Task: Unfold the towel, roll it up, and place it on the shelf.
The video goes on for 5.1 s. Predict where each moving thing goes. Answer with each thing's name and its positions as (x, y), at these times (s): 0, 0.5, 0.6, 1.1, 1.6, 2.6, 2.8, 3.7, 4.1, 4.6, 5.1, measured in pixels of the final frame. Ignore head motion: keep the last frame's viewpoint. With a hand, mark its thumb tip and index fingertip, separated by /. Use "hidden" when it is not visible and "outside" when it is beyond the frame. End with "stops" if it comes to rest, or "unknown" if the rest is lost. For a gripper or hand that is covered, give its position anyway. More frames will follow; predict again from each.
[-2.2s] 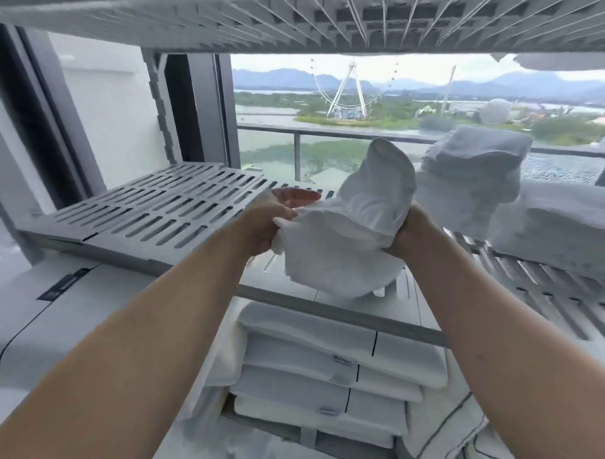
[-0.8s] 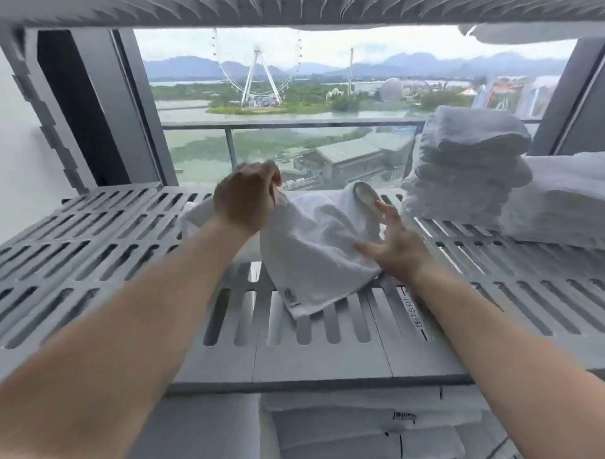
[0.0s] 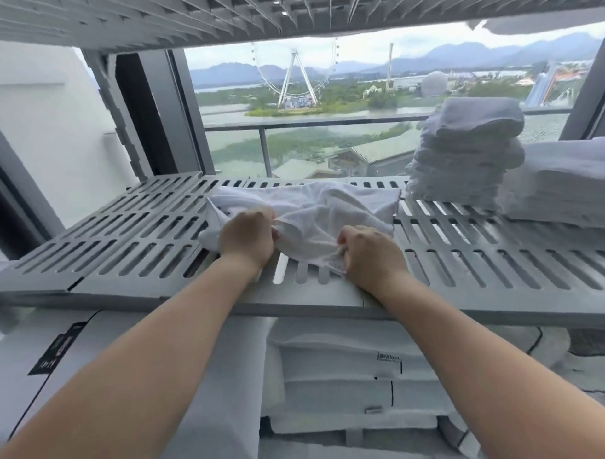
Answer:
white towel: (304, 220) (311, 233) (310, 233) (299, 226) (295, 227) (299, 243) (303, 240) (306, 243) (305, 244) (308, 247) (309, 248)
left hand: (265, 224)/(269, 221) (248, 256)/(249, 249) (242, 262)/(242, 259) (232, 248)/(241, 251) (238, 247)/(246, 250) (395, 284)/(398, 271) (426, 278)/(421, 265) (411, 283)/(401, 281) (417, 292)/(405, 284) (431, 309)/(414, 300) (434, 301)/(424, 293)
right hand: (347, 246)/(342, 242) (338, 283)/(353, 260) (339, 283)/(353, 258) (382, 249)/(367, 244) (397, 252)/(384, 231) (441, 288)/(423, 271) (464, 286)/(454, 286) (432, 279)/(427, 270) (444, 284)/(430, 278) (459, 275)/(445, 255) (438, 256)/(432, 243)

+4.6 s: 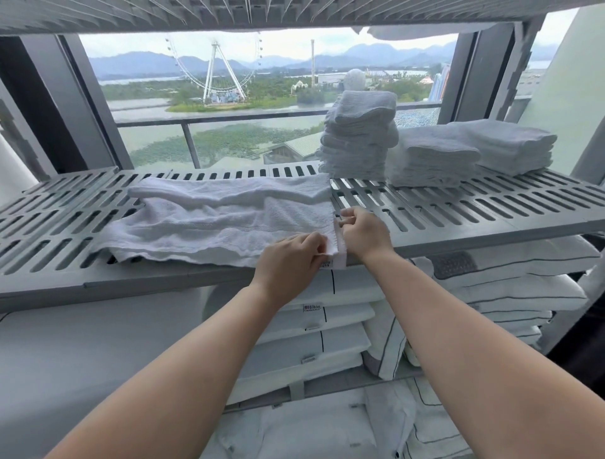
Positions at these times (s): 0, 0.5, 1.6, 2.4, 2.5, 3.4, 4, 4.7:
white towel: (229, 219) (230, 220) (236, 225) (243, 226) (241, 229) (222, 236) (213, 245) (220, 251)
left hand: (329, 252)/(318, 249) (330, 245)/(323, 242) (327, 263)/(339, 257) (235, 248)/(232, 249) (232, 246)/(227, 248) (112, 237)/(128, 236) (72, 243)/(89, 236) (64, 262)/(82, 263)
right hand: (351, 227)/(343, 215) (338, 216)/(334, 207) (334, 213)/(343, 204) (343, 219)/(328, 215) (342, 220)/(326, 217) (105, 301)/(128, 263) (118, 286)/(121, 283) (107, 297)/(111, 278)

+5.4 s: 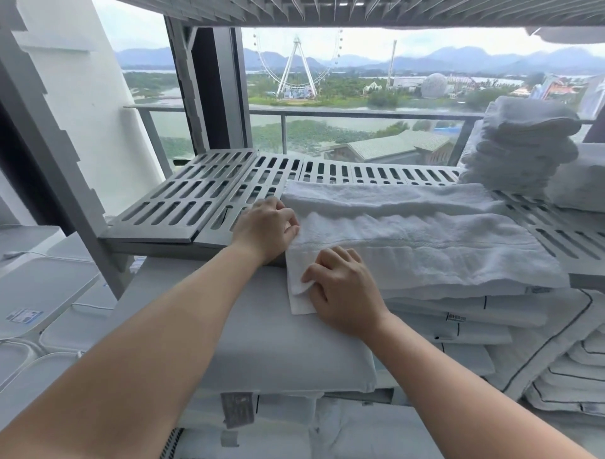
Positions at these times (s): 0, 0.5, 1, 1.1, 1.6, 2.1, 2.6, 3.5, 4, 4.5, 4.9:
white towel: (416, 241) (406, 242) (392, 251) (389, 252) (405, 249) (407, 246) (396, 245) (383, 245) (378, 242) (371, 236) (368, 233)
left hand: (295, 226)/(292, 225) (310, 206)/(308, 191) (338, 197)/(353, 188) (348, 197)/(362, 188) (359, 187)/(365, 194) (338, 167)/(349, 169) (317, 150)/(317, 155) (368, 186)/(357, 179) (364, 181)/(355, 171) (362, 175)/(351, 167) (361, 174)/(348, 167)
right hand: (319, 280)/(313, 283) (347, 218)/(348, 223) (429, 212)/(419, 196) (439, 210)/(428, 197) (490, 195)/(472, 197) (493, 171)/(484, 174) (485, 163)/(476, 170) (393, 185)/(387, 179) (409, 174)/(407, 173) (407, 164)/(404, 163) (396, 169)/(396, 160)

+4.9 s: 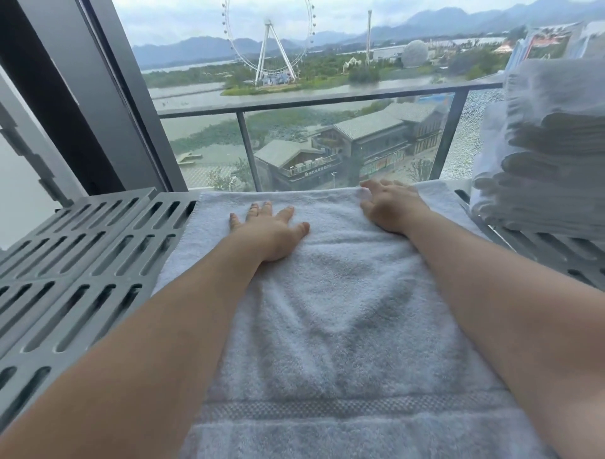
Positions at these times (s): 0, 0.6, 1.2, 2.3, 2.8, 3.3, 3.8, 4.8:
white towel: (331, 312) (337, 301) (332, 288) (340, 320) (339, 361) (337, 364) (343, 367) (334, 367)
left hand: (306, 221)/(289, 204) (288, 202)/(278, 187) (280, 207)/(278, 199) (247, 174)/(245, 179) (218, 279)/(236, 277) (213, 286)/(233, 286) (206, 290)/(229, 292) (283, 349)/(262, 295)
right hand: (365, 199)/(364, 182) (360, 202)/(360, 176) (377, 195)/(373, 193) (419, 171)/(413, 169) (453, 269)/(435, 256) (478, 278)/(459, 274) (464, 283)/(451, 281) (368, 330)/(367, 293)

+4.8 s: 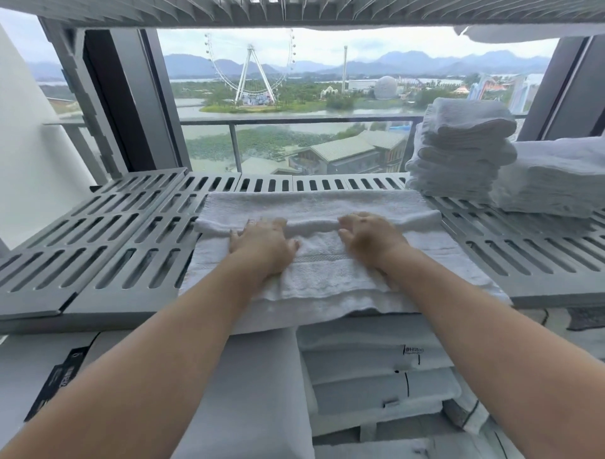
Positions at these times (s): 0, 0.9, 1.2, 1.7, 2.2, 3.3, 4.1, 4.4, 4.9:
white towel: (323, 254) (335, 255) (337, 256) (338, 238) (331, 225) (320, 216) (319, 218) (319, 217) (309, 217)
left hand: (297, 238)/(282, 217) (325, 277)/(320, 260) (324, 346)/(320, 267) (271, 267)/(284, 272) (241, 214)/(255, 224) (268, 182)/(269, 179) (289, 203)/(269, 196) (341, 205)/(328, 207) (337, 213)/(326, 198)
right hand: (342, 229)/(342, 217) (363, 282)/(366, 271) (376, 324)/(362, 267) (414, 251)/(411, 257) (416, 207)/(398, 201) (359, 193)/(360, 186) (342, 208)/(340, 201) (404, 204)/(402, 197) (404, 209)/(419, 197)

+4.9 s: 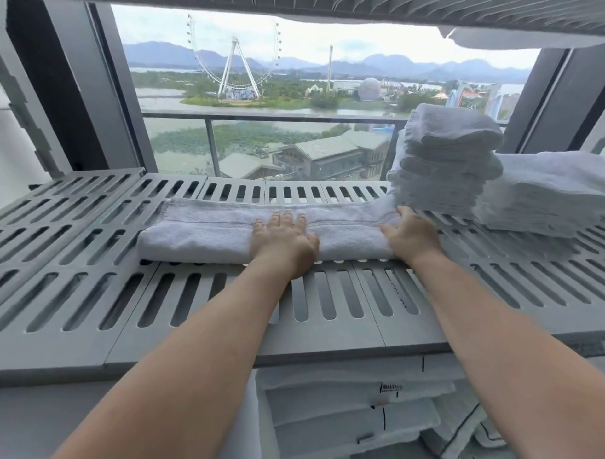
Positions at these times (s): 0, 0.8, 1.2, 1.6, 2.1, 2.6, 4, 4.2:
white towel: (279, 232) (281, 222) (261, 223) (211, 227) (208, 222) (227, 226) (254, 246) (281, 255)
left hand: (309, 230)/(298, 210) (298, 229)/(295, 215) (200, 213)/(196, 233) (135, 186)/(168, 203) (120, 190)/(162, 197) (149, 233)/(169, 200) (243, 228)/(243, 210) (267, 242)/(256, 219)
right hand: (383, 225)/(399, 212) (352, 175)/(355, 166) (279, 165)/(295, 146) (193, 189)/(200, 170) (181, 190)/(180, 165) (191, 217)/(197, 204) (285, 214)/(299, 208) (308, 220)/(341, 210)

